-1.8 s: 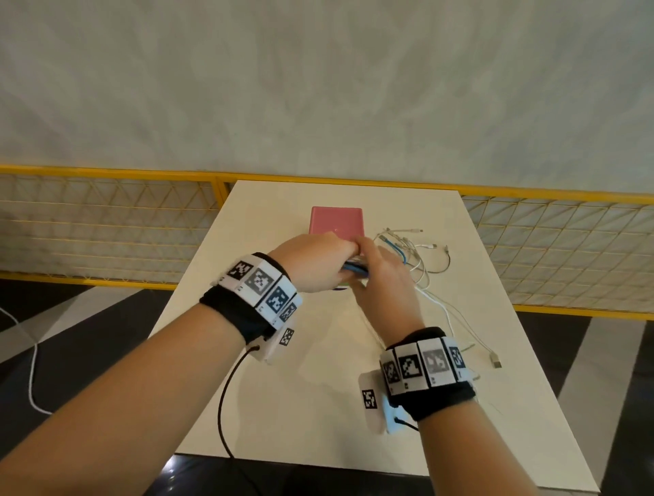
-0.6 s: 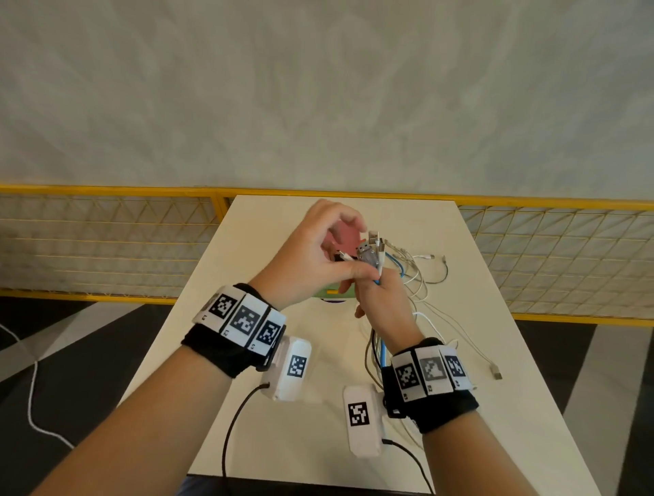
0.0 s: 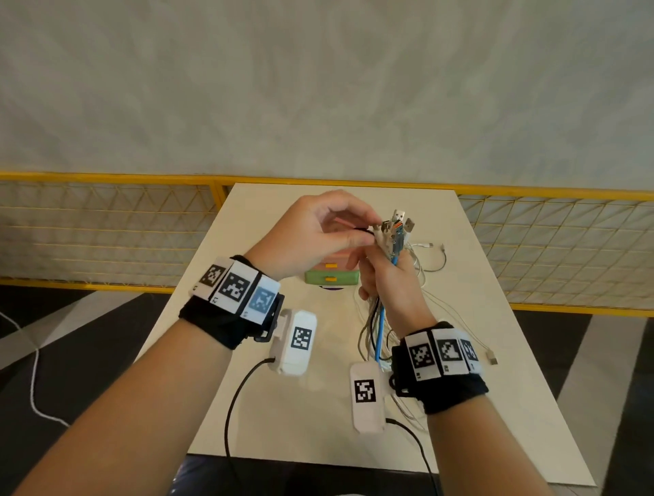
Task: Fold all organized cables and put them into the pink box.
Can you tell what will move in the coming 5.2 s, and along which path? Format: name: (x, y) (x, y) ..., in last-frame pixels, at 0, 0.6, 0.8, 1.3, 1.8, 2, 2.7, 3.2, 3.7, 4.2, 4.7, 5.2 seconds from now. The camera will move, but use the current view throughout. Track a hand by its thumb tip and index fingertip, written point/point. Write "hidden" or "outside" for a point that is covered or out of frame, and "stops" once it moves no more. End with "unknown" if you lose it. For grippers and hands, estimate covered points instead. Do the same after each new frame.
bundle of white, blue and black cables: (388, 251) (372, 323) (373, 325) (345, 245) (346, 258) (356, 241) (334, 226) (330, 227) (317, 249) (303, 223) (317, 236) (336, 228)
left hand: (370, 241)/(374, 216) (398, 231)/(404, 249) (399, 230)/(383, 241) (323, 178)/(328, 211) (355, 283)/(346, 245) (340, 236)/(322, 251) (358, 231)/(369, 231) (361, 225)/(374, 237) (302, 171)/(308, 214) (328, 215)/(323, 238) (338, 233)/(337, 249) (351, 233)/(329, 258)
right hand: (366, 237)/(355, 267) (356, 268)/(350, 269) (353, 257)/(352, 257) (345, 256)/(347, 277) (341, 263)/(349, 259) (355, 259)/(356, 269) (332, 270)/(329, 256) (320, 280)/(310, 251) (326, 287)/(320, 282) (372, 244)/(360, 230) (352, 240)/(348, 240) (373, 216)/(352, 235)

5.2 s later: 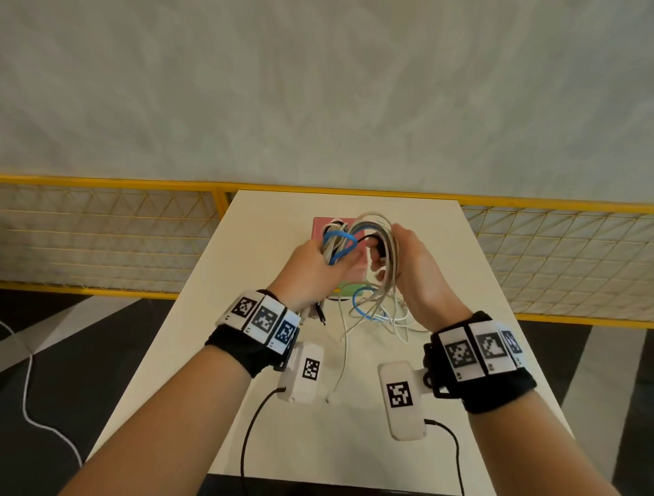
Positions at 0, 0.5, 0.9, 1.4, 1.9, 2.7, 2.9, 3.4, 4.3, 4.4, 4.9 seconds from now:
bundle of white, blue and black cables: (349, 243) (340, 247) (339, 256) (315, 231) (282, 219) (290, 245) (283, 219) (254, 189) (305, 271) (304, 267) (318, 267)
left hand: (364, 248)/(341, 273) (359, 244)/(336, 272) (362, 267)/(345, 281) (349, 227)/(340, 246) (306, 181)/(298, 216) (324, 234)/(320, 261) (314, 195)/(299, 228) (277, 172)/(267, 187) (327, 272)/(324, 287) (330, 264)/(320, 281) (351, 267)/(335, 275)
right hand: (387, 232)/(366, 251) (370, 243)/(351, 246) (357, 249)/(330, 252) (335, 305)/(331, 248) (314, 291)/(317, 266) (364, 269)/(359, 238) (300, 304)/(298, 257) (305, 303)/(312, 300) (359, 279)/(353, 282) (359, 271)/(355, 279) (340, 249)/(315, 247)

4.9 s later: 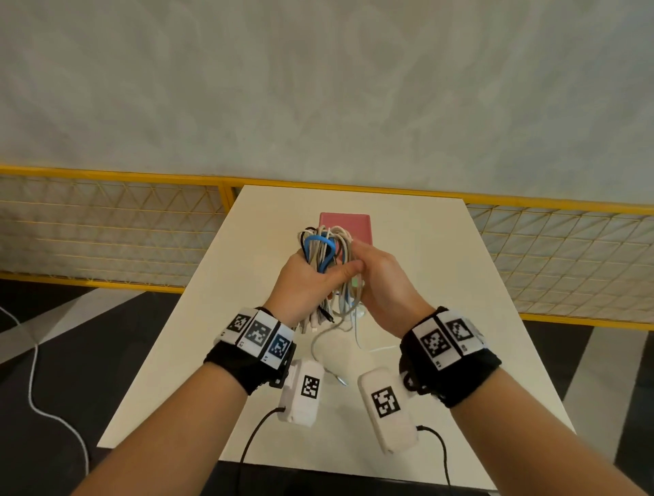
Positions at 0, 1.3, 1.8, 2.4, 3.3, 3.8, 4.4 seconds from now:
bundle of white, blue and black cables: (329, 259) (339, 234) (302, 194) (308, 231) (342, 263) (324, 258) (338, 249)
left hand: (362, 259)/(345, 268) (371, 240)/(365, 236) (328, 188)/(328, 203) (337, 212)/(328, 217) (371, 282)/(366, 266) (348, 270)/(343, 265) (368, 255)/(359, 244)
right hand: (352, 241)/(326, 239) (321, 286)/(317, 261) (331, 265)/(323, 263) (337, 278)/(349, 282) (348, 255)/(357, 205) (376, 245)/(368, 258) (359, 225)/(336, 216)

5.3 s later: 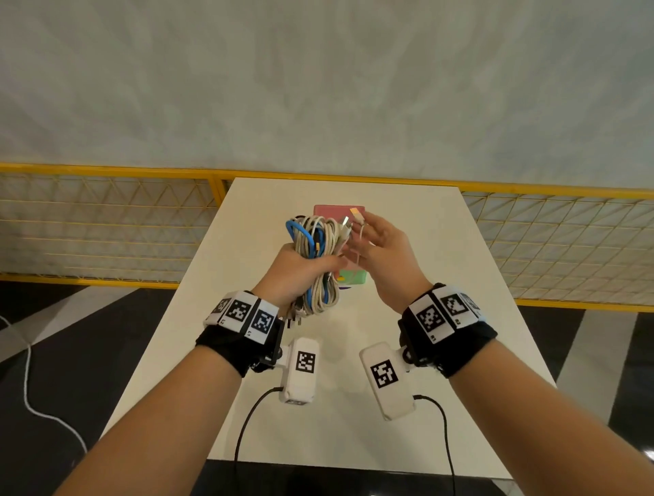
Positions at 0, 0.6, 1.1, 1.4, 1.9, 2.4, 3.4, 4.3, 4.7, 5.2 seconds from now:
bundle of white, blue and black cables: (317, 254) (290, 242) (289, 223) (329, 236) (343, 242) (344, 241) (350, 276) stops
green drawer of the pink box: (349, 277) (349, 277) (349, 277) (349, 277) (342, 279) (341, 287) (346, 314) stops
left hand: (347, 259)/(342, 256) (315, 244)/(312, 235) (301, 236)/(295, 239) (328, 251)/(326, 234) (333, 257)/(326, 250) (333, 257)/(325, 249) (344, 287)/(343, 293) (338, 281)/(338, 288) (344, 292)/(337, 292) (349, 293)/(340, 294)
right hand: (351, 246)/(362, 215) (316, 235)/(295, 221) (319, 237)/(311, 220) (363, 268)/(370, 259) (342, 282)/(351, 277) (360, 278)/(375, 265) (357, 305)/(354, 267) (352, 309)/(349, 271) (360, 310)/(349, 274) (362, 311)/(351, 273)

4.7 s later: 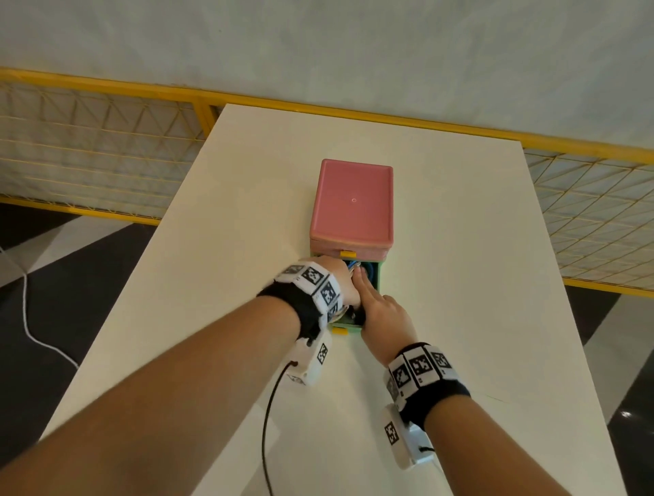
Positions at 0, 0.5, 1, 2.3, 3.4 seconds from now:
bundle of white, blue and black cables: (356, 271) (355, 273) (351, 280) (354, 287) (349, 284)
left hand: (349, 289)/(339, 291) (356, 291)/(343, 293) (359, 300)/(338, 269) (358, 308)/(342, 302) (339, 314)/(338, 292)
right hand: (367, 314)/(358, 265) (369, 316)/(362, 265) (369, 314)/(359, 264) (357, 286)/(357, 285) (356, 322)/(354, 284)

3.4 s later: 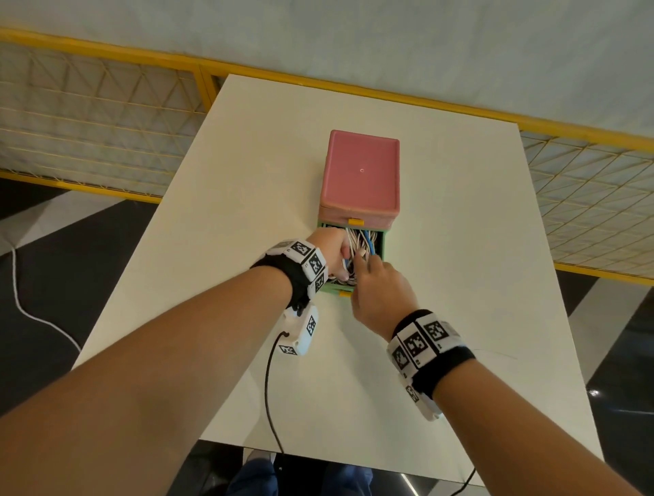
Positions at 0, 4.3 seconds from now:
green drawer of the pink box: (348, 278) (350, 234)
left hand: (346, 278)/(346, 258) (342, 204)/(361, 183)
right hand: (363, 286)/(361, 251) (345, 232)/(388, 223)

